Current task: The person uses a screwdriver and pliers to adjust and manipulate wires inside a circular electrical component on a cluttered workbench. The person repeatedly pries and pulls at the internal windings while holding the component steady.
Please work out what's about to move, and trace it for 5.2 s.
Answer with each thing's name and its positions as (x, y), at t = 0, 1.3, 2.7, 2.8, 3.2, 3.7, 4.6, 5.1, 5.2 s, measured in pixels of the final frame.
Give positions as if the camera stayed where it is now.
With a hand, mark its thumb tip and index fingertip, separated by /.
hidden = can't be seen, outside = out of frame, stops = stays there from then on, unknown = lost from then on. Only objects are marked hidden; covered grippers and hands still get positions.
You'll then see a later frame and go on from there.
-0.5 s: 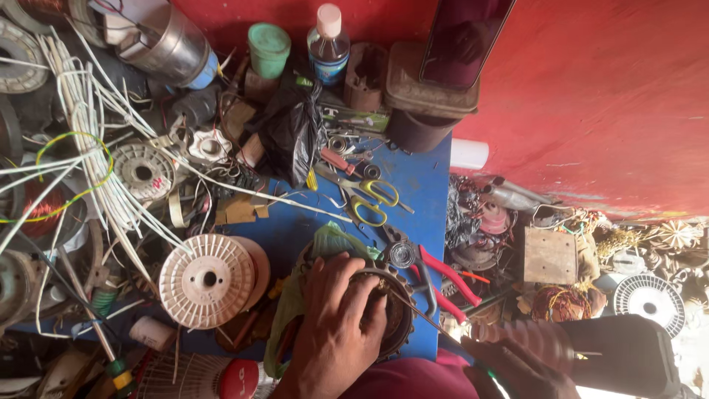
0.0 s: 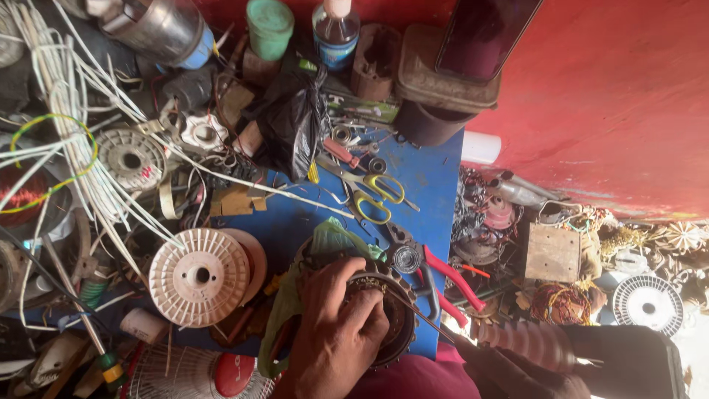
green-handled screwdriver: (449, 336) hidden (517, 348) (517, 312) (430, 212) (414, 202) (415, 180) stops
left hand: (379, 308)/(375, 295) (404, 308)/(363, 308) (390, 297)/(382, 284) (392, 299)/(384, 282) (385, 293)/(382, 280) (381, 290)/(376, 279) (402, 302)/(363, 246) (401, 307)/(391, 242) (401, 308)/(391, 258)
right hand: (463, 357)/(459, 334) (475, 347)/(469, 330) (507, 334)/(509, 312) (505, 314)/(510, 291) (437, 233)/(437, 210) (424, 220)/(424, 199) (382, 226)/(377, 195) (394, 228)/(383, 212) (388, 223)/(383, 206)

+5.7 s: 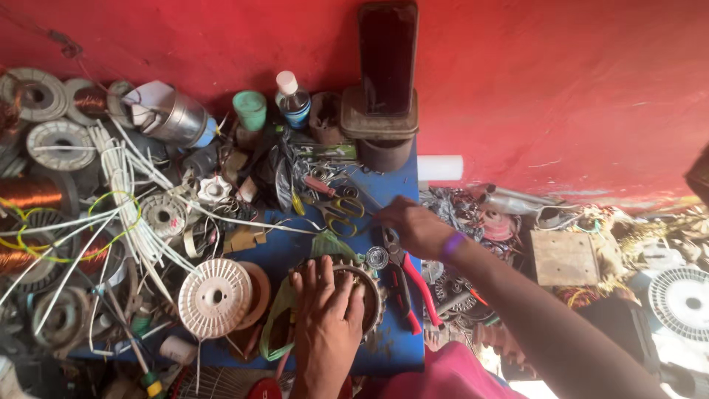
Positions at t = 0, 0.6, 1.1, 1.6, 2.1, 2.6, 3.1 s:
thin flat metal blade: (401, 288) (375, 273) hidden hidden hidden hidden hidden
right hand: (394, 229)/(372, 223) (398, 278)/(392, 286) (381, 297)/(379, 275) (368, 293)/(369, 281) stops

